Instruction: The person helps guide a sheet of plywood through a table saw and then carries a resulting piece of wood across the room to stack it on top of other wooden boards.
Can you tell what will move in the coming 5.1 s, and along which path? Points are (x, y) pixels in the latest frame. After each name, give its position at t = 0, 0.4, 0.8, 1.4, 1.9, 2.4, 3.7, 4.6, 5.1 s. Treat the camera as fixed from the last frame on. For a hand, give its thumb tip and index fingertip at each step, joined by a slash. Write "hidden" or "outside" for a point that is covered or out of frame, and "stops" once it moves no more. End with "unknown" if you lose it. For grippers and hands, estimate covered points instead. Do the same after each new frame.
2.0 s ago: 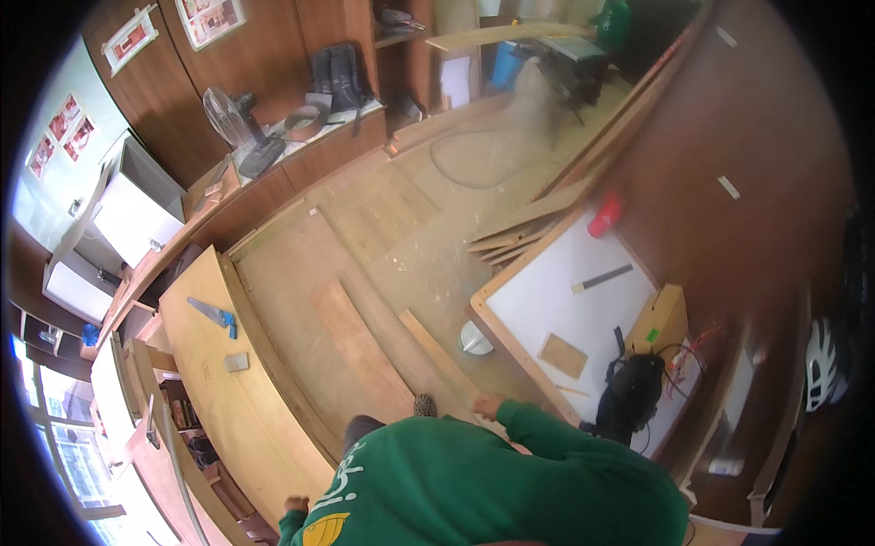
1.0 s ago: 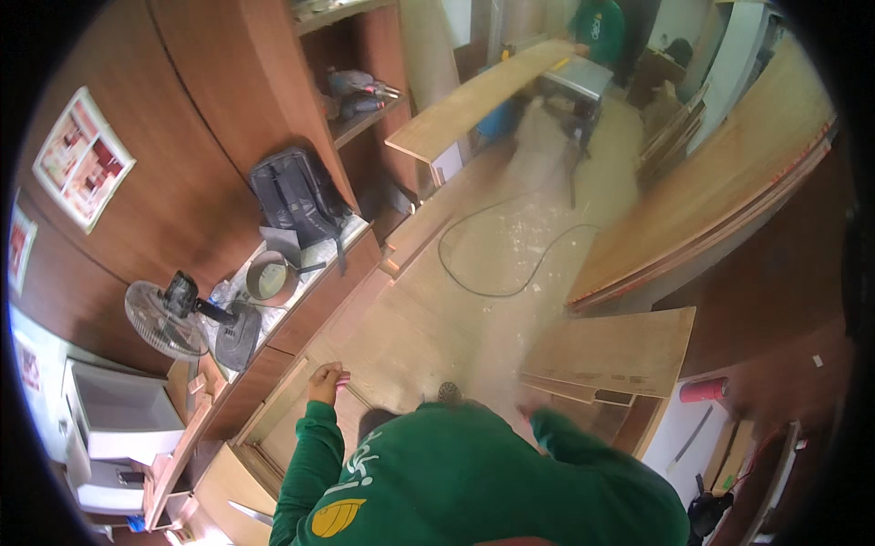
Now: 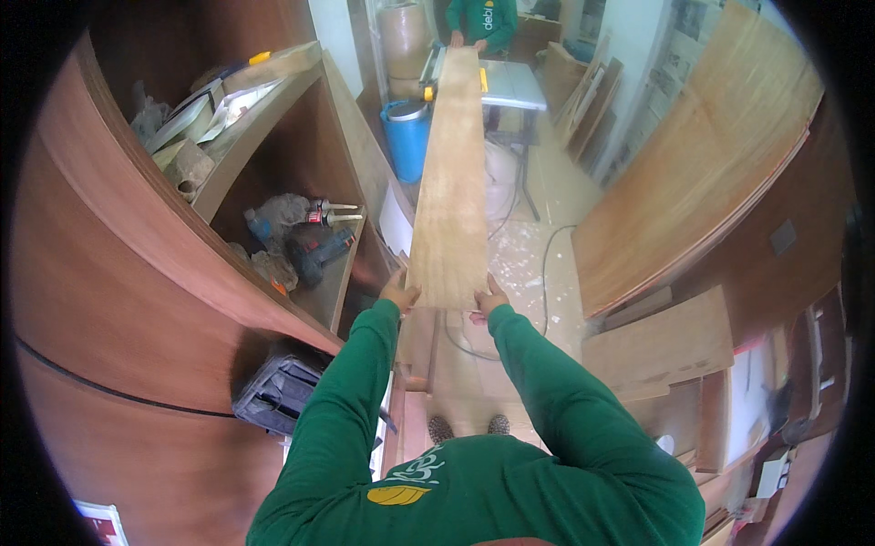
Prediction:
long narrow plywood strip: (454, 171) (452, 173) (450, 181) (450, 200) (449, 223) (442, 249) (444, 293) (441, 340) (434, 392)
left hand: (418, 286)/(408, 274) (415, 303)/(407, 283) (410, 333)/(401, 310) (407, 375)/(402, 369) (398, 404)/(399, 404) (391, 440)/(393, 441) (394, 493)/(395, 491) (391, 536)/(390, 535) outside
right hand: (476, 293)/(488, 274) (475, 308)/(488, 288) (475, 339)/(489, 318) (474, 380)/(487, 359) (471, 407)/(471, 391) (474, 323)/(468, 324) (476, 361)/(493, 331) (472, 423)/(491, 391) (463, 411)/(458, 401)

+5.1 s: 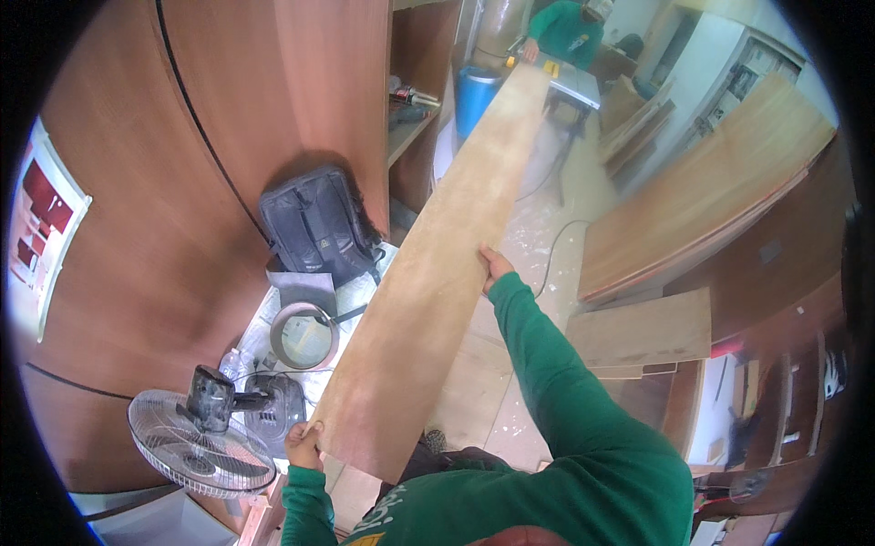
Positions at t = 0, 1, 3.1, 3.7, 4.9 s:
long narrow plywood strip: (448, 246) (423, 416) outside outside outside
left hand: (316, 426)/(313, 428) outside (344, 111)/(319, 119) (417, 458)/(405, 442) (494, 516)/(478, 513)
right hand: (475, 252)/(471, 249) (405, 441)/(392, 440) (541, 527)/(521, 513) (573, 538)/(564, 536) outside

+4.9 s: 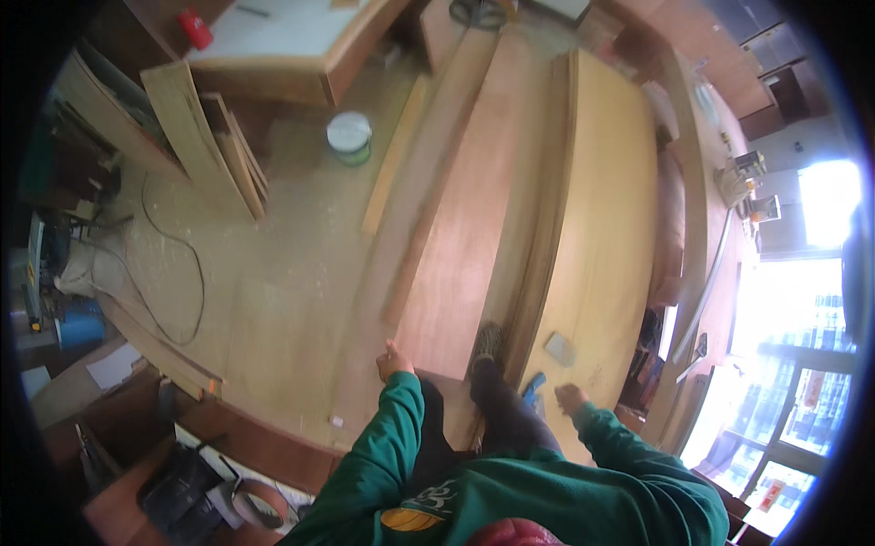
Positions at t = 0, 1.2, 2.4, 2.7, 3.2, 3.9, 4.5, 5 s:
left hand: (388, 339)/(390, 353) (377, 426)/(376, 424) (302, 446)/(299, 435) (267, 443)/(252, 416) (266, 455)/(269, 450) (163, 387)/(167, 387) (264, 419)/(280, 426) (271, 406)/(287, 404)
right hand: (548, 392)/(550, 384) (552, 378)/(555, 376) (512, 330)/(512, 321) (440, 275)/(456, 288) (442, 209)/(452, 204) (207, 206)/(208, 195) (182, 192)/(187, 190) (173, 209)/(177, 207)

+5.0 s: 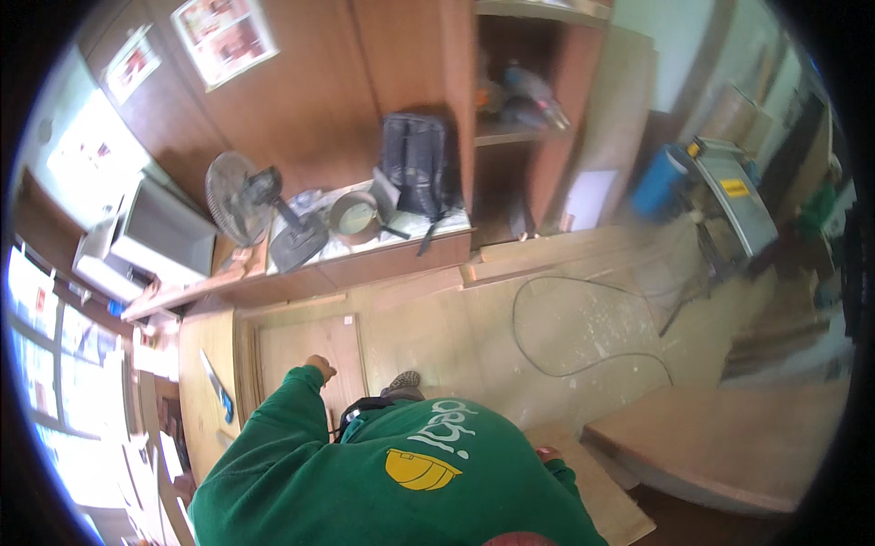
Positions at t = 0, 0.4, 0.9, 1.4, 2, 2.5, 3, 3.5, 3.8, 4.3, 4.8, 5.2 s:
left hand: (335, 370)/(326, 377) (331, 426)/(325, 429) (322, 401)/(319, 411) (355, 392)/(371, 385) (359, 356)/(364, 356) (371, 331)/(370, 328) (423, 352)/(421, 347) (538, 289)/(532, 281) (603, 272)/(596, 268) (578, 303)/(571, 305) (748, 243)/(749, 237) (774, 235)/(769, 223)
right hand: (535, 451)/(533, 453) (551, 425)/(549, 436) (513, 447)/(514, 439) (513, 459)/(508, 445) (488, 472)/(493, 481) (525, 438)/(526, 446) (598, 445)/(591, 444) (611, 444)/(612, 444) (649, 415)/(645, 416) (761, 310)/(756, 317) (784, 268)/(780, 271) (780, 254)/(777, 259)

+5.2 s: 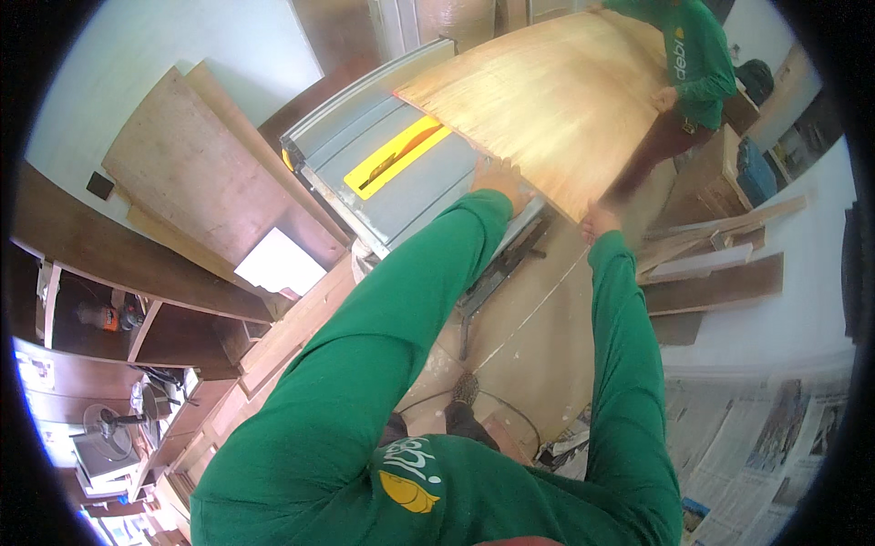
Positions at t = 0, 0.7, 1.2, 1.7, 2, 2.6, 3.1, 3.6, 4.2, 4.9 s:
wide plywood sheet: (558, 98) (545, 101) (544, 102) (535, 107) (534, 110) (517, 122) (492, 137) (470, 152) (423, 175) (393, 204)
left hand: (532, 191)/(516, 163) (520, 190)/(496, 161) unknown
right hand: (590, 199)/(586, 211) (571, 213)/(575, 224) (563, 221)/(570, 233) (552, 233)/(559, 245) (545, 242)/(549, 243) (525, 266)/(557, 252) (504, 292)/(537, 275) (479, 320)/(517, 302) (438, 365)/(480, 346) (414, 387)/(453, 364)

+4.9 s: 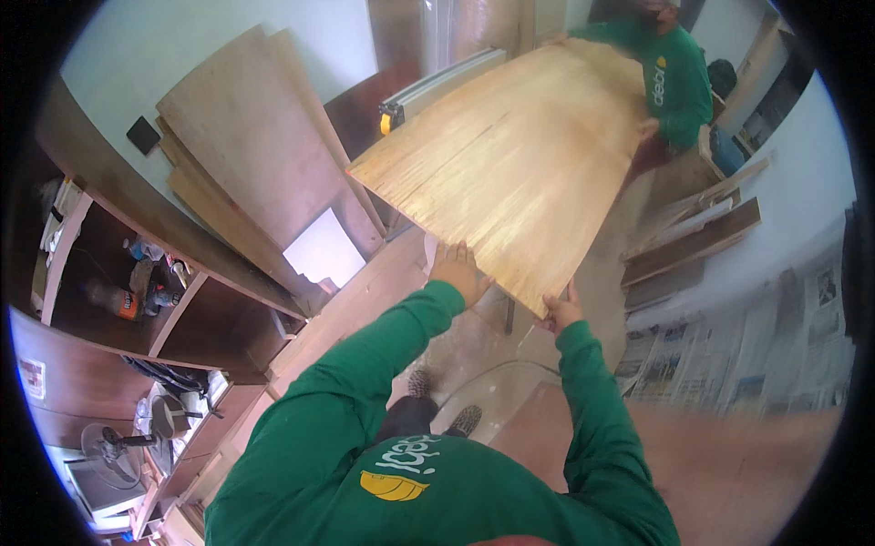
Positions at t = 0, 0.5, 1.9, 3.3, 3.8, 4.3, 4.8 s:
wide plywood sheet: (517, 153) (514, 148) (485, 156) (458, 181) (437, 201) (414, 224) (372, 283)
left hand: (489, 279)/(469, 249) (380, 167)/(360, 148) (347, 207)/(346, 183) (318, 242)/(321, 215) (283, 281)/(286, 247) (257, 322)/(259, 284) (243, 339)/(248, 293)
right hand: (547, 297)/(569, 277) (549, 301)/(565, 286) (541, 315)/(562, 300) (524, 362)/(554, 351) (501, 410)/(532, 397) (474, 462)/(507, 448) (480, 483)/(511, 471)

